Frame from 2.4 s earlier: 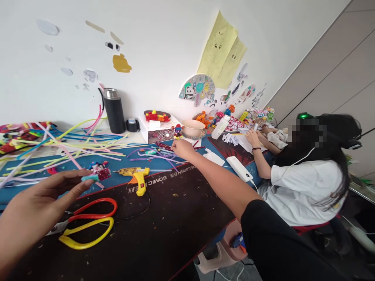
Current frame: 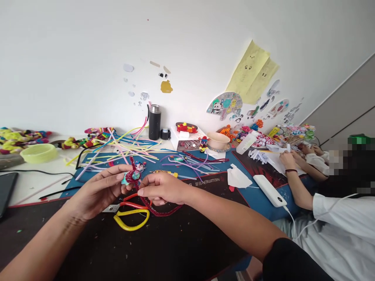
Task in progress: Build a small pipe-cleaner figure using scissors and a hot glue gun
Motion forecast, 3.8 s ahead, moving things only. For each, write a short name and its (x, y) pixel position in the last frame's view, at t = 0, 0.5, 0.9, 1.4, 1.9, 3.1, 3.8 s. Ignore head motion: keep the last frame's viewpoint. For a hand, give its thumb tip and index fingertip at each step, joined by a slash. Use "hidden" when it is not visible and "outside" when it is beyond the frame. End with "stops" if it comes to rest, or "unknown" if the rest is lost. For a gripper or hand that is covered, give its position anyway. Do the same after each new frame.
small teal and dark red pipe-cleaner figure: (131, 177) (132, 174) (138, 187) (130, 181) (137, 187) (141, 185) (134, 183)
long dark red glitter pipe cleaner: (154, 212) (147, 221) (160, 222) (125, 222) (126, 226) (118, 237) (67, 279)
yellow hot glue gun: (172, 175) (172, 175) (172, 175) (172, 175) (172, 175) (172, 175) (165, 182)
left hand: (125, 175)/(129, 169) (126, 175)/(134, 164) (132, 183)/(138, 178) (127, 178)/(131, 173) (136, 182)/(140, 179) (138, 182)/(139, 177) (131, 181)/(133, 175)
right hand: (129, 199)/(141, 193) (126, 200)/(137, 201) (137, 195)/(144, 198) (131, 190)/(135, 198) (149, 168)/(149, 172) (169, 164)/(173, 175) (161, 185)/(176, 192)

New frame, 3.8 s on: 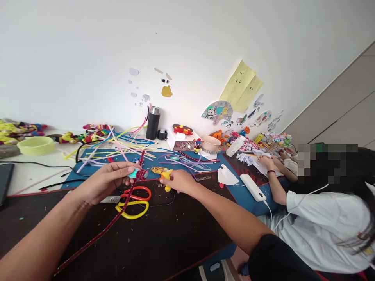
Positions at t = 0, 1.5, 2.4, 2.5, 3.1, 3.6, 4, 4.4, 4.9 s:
small teal and dark red pipe-cleaner figure: (138, 174) (132, 172) (124, 164) (127, 165) (140, 171) stops
long dark red glitter pipe cleaner: (111, 224) (116, 207) (120, 197) (124, 196) (124, 199) stops
yellow hot glue gun: (165, 175) (170, 149) (172, 151) stops
left hand: (137, 171)/(137, 167) (132, 166)/(130, 167) (123, 160)/(124, 162) (126, 160)/(127, 162) (139, 165)/(135, 165) stops
right hand: (159, 180)/(172, 186) (161, 148)/(153, 156) (161, 153)/(153, 161) (162, 153)/(153, 160) (159, 154)/(159, 164) (158, 155)/(160, 167) stops

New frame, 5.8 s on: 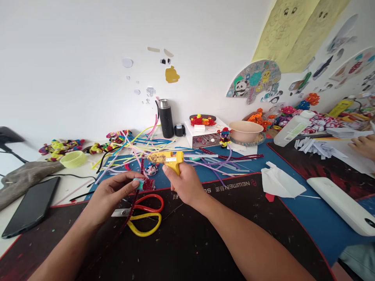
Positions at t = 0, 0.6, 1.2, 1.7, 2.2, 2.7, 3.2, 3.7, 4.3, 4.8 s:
small teal and dark red pipe-cleaner figure: (145, 185) (144, 183) (144, 184) (143, 183) (145, 184) (145, 185) (140, 182) stops
left hand: (140, 180)/(144, 178) (138, 178)/(141, 177) (139, 178)/(141, 178) (139, 178)/(140, 178) (139, 179)/(141, 179) (139, 179)/(142, 178) (134, 177)/(138, 176) stops

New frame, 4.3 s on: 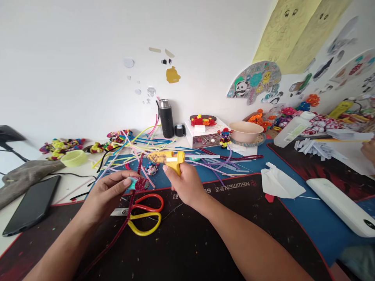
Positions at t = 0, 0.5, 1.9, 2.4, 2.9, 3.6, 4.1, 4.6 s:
small teal and dark red pipe-cleaner figure: (138, 184) (138, 183) (146, 186) (145, 186) (145, 186) (142, 185) (140, 182) (145, 185)
left hand: (133, 179)/(136, 176) (132, 178)/(136, 176) (139, 180)/(142, 179) (139, 181)/(143, 179) (138, 180)/(142, 178) (135, 180)/(138, 178) (134, 177)/(137, 176) (141, 180)/(142, 179)

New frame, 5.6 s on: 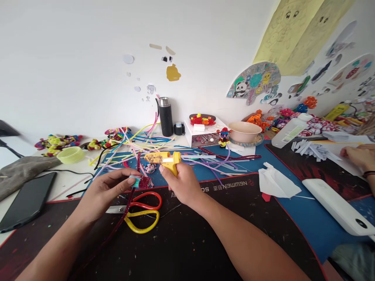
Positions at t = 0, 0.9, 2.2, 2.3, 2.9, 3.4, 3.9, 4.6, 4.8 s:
small teal and dark red pipe-cleaner figure: (142, 183) (141, 181) (140, 180) (140, 180) (134, 172) (137, 175) (136, 177) (137, 181) (138, 183)
long dark red glitter pipe cleaner: (119, 223) (118, 224) (116, 225) (116, 225) (108, 225) (110, 230) (109, 233) (112, 239) (115, 237)
yellow hot glue gun: (168, 162) (168, 162) (166, 163) (165, 164) (172, 171) (177, 178) (177, 182) (176, 189) (185, 179)
left hand: (137, 177)/(139, 176) (137, 177)/(139, 175) (135, 175)/(138, 174) (134, 175)/(136, 174) (125, 168)/(132, 169) (130, 171)/(136, 172) (132, 176)/(136, 173) (133, 177)/(137, 176) (134, 177)/(141, 175)
right hand: (159, 166)/(168, 178) (159, 166)/(169, 178) (157, 168)/(167, 181) (157, 170)/(167, 181) (170, 165)/(171, 175) (179, 165)/(176, 178) (181, 167)/(177, 182) (177, 176)/(184, 186) (161, 172)/(162, 178)

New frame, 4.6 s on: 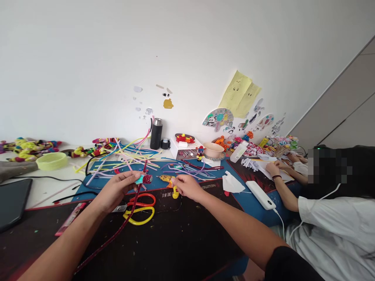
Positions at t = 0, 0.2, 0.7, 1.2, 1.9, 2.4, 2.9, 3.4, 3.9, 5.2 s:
small teal and dark red pipe-cleaner figure: (144, 179) (144, 181) (142, 178) (140, 177) (144, 170) stops
long dark red glitter pipe cleaner: (124, 223) (127, 221) (128, 218) (145, 213) (165, 206) (165, 206) (166, 208) stops
yellow hot glue gun: (172, 184) (180, 174) stops
left hand: (143, 175)/(142, 176) (144, 175)/(144, 176) (142, 173)/(144, 174) (139, 172)/(140, 174) (141, 167)/(136, 170) (146, 172)/(138, 171) (149, 172)/(139, 170) (148, 175)/(140, 170) (148, 171)/(139, 172) (145, 171)/(135, 172)
right hand: (169, 178)/(173, 187) (159, 174)/(156, 181) (145, 171)/(147, 175) (154, 168)/(156, 172) (155, 171)/(156, 174) (151, 178)/(155, 180) (150, 180)/(155, 182) (149, 182)/(155, 183) (149, 183)/(154, 184) (143, 182)/(145, 184)

